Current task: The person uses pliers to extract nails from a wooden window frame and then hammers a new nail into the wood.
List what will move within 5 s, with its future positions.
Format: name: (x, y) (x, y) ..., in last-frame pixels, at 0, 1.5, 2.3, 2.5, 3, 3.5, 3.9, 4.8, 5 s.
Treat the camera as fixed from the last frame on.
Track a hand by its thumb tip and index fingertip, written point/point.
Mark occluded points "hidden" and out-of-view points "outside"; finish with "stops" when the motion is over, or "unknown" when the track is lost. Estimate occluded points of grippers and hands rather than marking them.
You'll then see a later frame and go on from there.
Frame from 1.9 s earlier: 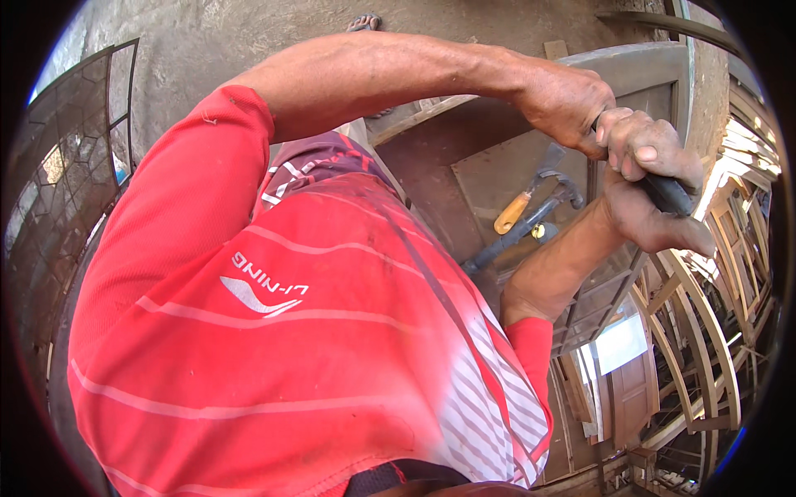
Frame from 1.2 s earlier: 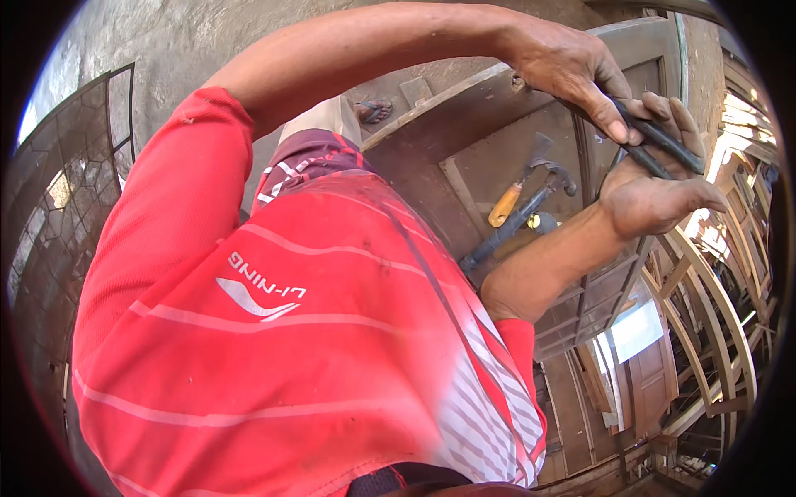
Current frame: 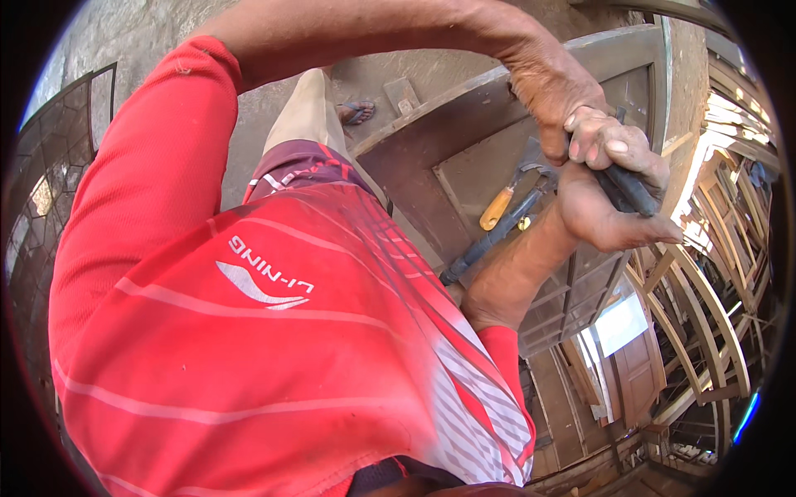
black-handled pincer pliers: (612, 174) (602, 102) (620, 141) (623, 138) (598, 119) (599, 131) (621, 134) (617, 116) (605, 107)
left hand: (559, 165)/(581, 155) (586, 124)/(591, 109) (597, 154)/(603, 123) (616, 140)/(611, 116) (595, 113)/(585, 96) (588, 134)/(597, 116) (559, 149)/(571, 135) (580, 131)/(585, 103) (586, 132)/(592, 94)
right hand: (677, 260)/(628, 148) (660, 110)/(667, 70) (689, 166)/(670, 114) (696, 215)/(684, 140) (672, 216)/(661, 142) (682, 210)/(657, 117) (689, 213)/(625, 108) (643, 63)/(680, 100) (618, 66)/(651, 69)

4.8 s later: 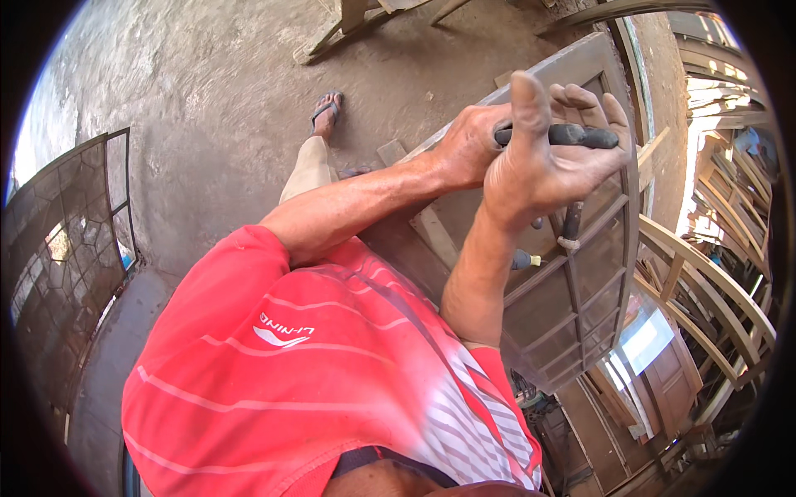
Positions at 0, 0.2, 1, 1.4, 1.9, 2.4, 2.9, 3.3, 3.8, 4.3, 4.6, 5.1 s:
black-handled pincer pliers: (547, 134) (533, 131) (542, 115) (542, 136) (531, 140) (525, 154) (525, 137) (530, 132) (521, 150) (523, 128) (518, 129) (534, 144)
left hand: (529, 159)/(529, 132) (532, 158)/(530, 121) (539, 141)/(543, 106) (539, 153)/(538, 130) (532, 136)/(538, 125) (488, 177)/(520, 159) (517, 156)/(524, 128) (516, 157)/(520, 138) (525, 163)/(525, 134) (510, 155)/(519, 131) (520, 154)/(512, 129) (524, 165)/(529, 146)
right hand: (530, 80)/(595, 94) (516, 92)/(553, 79) (543, 72)/(564, 71) (609, 142)/(623, 107) (595, 188)/(634, 144) (593, 187)/(540, 145) (521, 106)/(534, 102) (517, 115)/(551, 100) (569, 143)/(567, 130) (500, 98)/(564, 79) (519, 148)/(539, 93) (550, 115)/(583, 109)

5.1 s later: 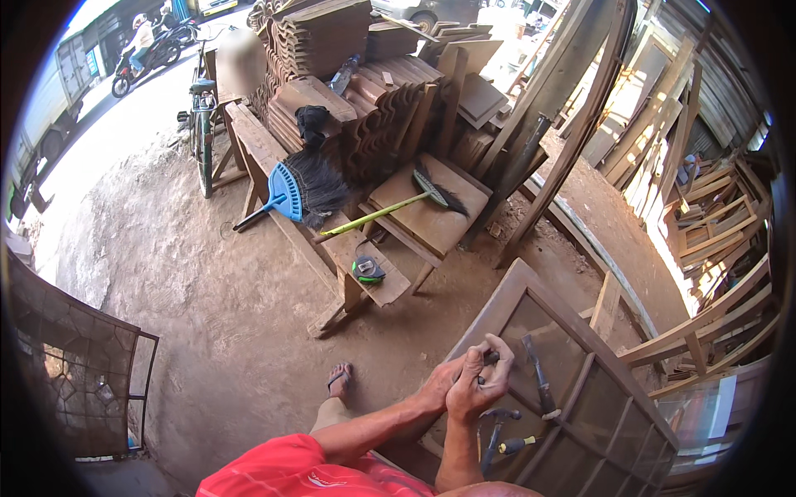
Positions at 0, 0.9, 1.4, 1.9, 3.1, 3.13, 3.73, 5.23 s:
black-handled pincer pliers: (476, 367) (458, 369) (478, 360) (480, 364) (487, 364) (488, 366) (493, 361) (503, 458)
left hand: (481, 381)/(482, 368) (482, 377)/(477, 360) (488, 371)/(489, 360) (487, 370)/(479, 357) (466, 378)/(484, 356) (470, 379)/(486, 357) (478, 373)/(480, 351) (440, 364)/(424, 350)
right hand: (466, 351)/(490, 335) (468, 369)/(464, 339) (480, 341)/(489, 327) (468, 347)/(487, 334) (547, 337)/(509, 333) (549, 337)/(511, 333) (563, 343)/(530, 334) (535, 490)/(539, 467)

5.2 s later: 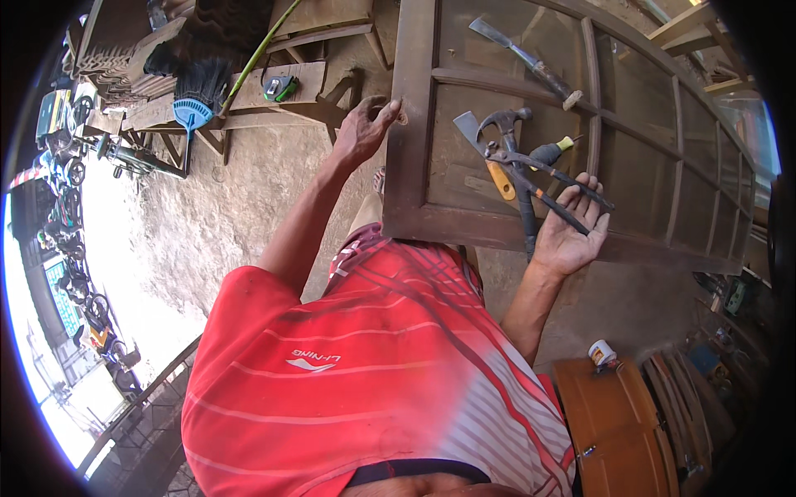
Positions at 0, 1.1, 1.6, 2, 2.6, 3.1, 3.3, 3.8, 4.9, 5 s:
black-handled pincer pliers: (537, 181) (559, 151) stops
claw hammer with dark handle: (524, 193) (524, 193) (524, 193) (524, 193) (524, 193) (524, 193) (524, 190) (547, 193) (498, 159) (466, 155)
black and yellow screwdriver: (550, 153) (550, 153) (537, 144) (540, 144) (564, 129) (339, 43) (376, 56) (395, 56) (417, 85) (415, 83)
left hand: (396, 108)/(382, 107) (404, 98)/(407, 115) (408, 106)/(411, 114) (390, 98)/(393, 105) (567, 145)/(555, 113) (342, 33)/(358, 33) (383, 42)/(386, 45) (405, 46)/(410, 48) (444, 99)/(437, 80) (440, 104)/(436, 81)
right hand: (609, 219)/(598, 183) (532, 203)/(546, 207) (548, 152)/(561, 128) (547, 155)/(549, 125) (563, 142)/(574, 112) (536, 167)/(552, 154) (517, 191)/(531, 186) (535, 189)/(535, 187) (459, 166)/(483, 153) (445, 170)/(467, 157)

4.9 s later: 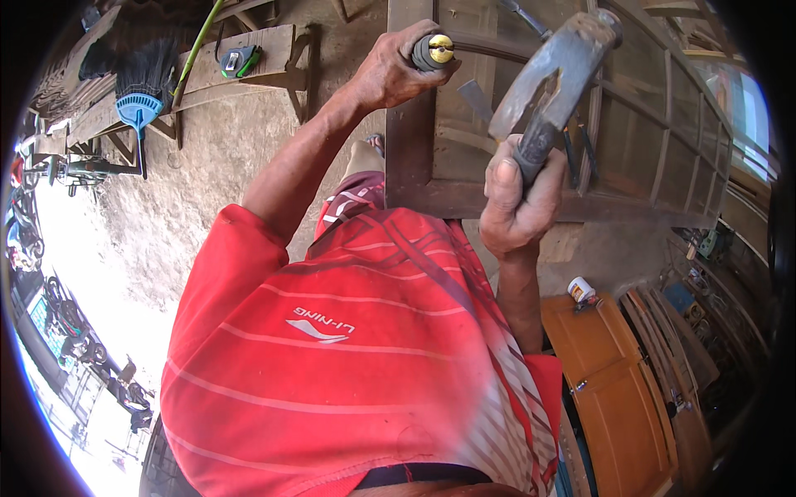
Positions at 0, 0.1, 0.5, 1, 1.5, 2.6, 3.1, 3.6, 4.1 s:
claw hammer with dark handle: (532, 152) (486, 137) (473, 138) (508, 167) (493, 162) (477, 130) (491, 136) (501, 168) (491, 144)
black and yellow screwdriver: (427, 55) (422, 52) (413, 55) (373, 14) (387, 25) hidden (394, 13) (394, 25) (395, 26)
left hand: (453, 68)/(442, 46) (446, 74)/(439, 47) (443, 74)/(440, 50) (411, 18)/(402, 16) (420, 32)/(411, 29) (431, 65)/(428, 44) (415, 25)/(413, 19) (428, 34)/(417, 29) (425, 36)/(417, 30)
right hand: (489, 157)/(511, 140) (461, 152)/(483, 136) (463, 145)/(481, 142) (497, 163)/(494, 177) (478, 162)/(481, 175) (444, 132)/(472, 134) (473, 134)/(485, 142) (489, 165)/(489, 178) (475, 141)/(482, 141)

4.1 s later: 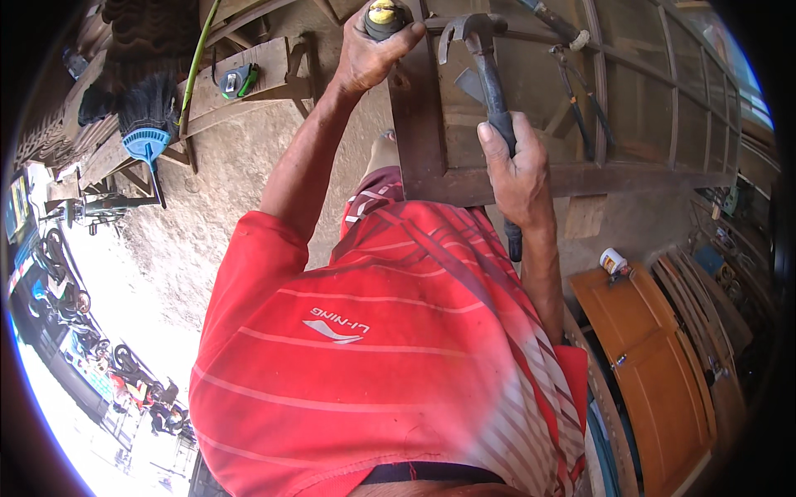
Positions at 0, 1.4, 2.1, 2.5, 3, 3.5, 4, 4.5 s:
claw hammer with dark handle: (501, 127) (519, 125) (549, 173) (549, 170) (502, 144) (465, 96) (456, 99) (459, 91)
black and yellow screwdriver: (386, 22) (423, 39) (361, 64) (365, 64) (372, 93) (378, 90) stops
left hand: (417, 28)/(408, 23) (443, 63)/(440, 46) (399, 62)/(373, 63) (397, 59)/(387, 65) (391, 85)/(391, 93) (401, 82)/(403, 88) stops
right hand: (485, 127)/(492, 125) (476, 125)/(499, 122) (541, 162)/(544, 169) (541, 159)/(546, 168) (490, 147)/(491, 147) (456, 107)/(459, 77) stops

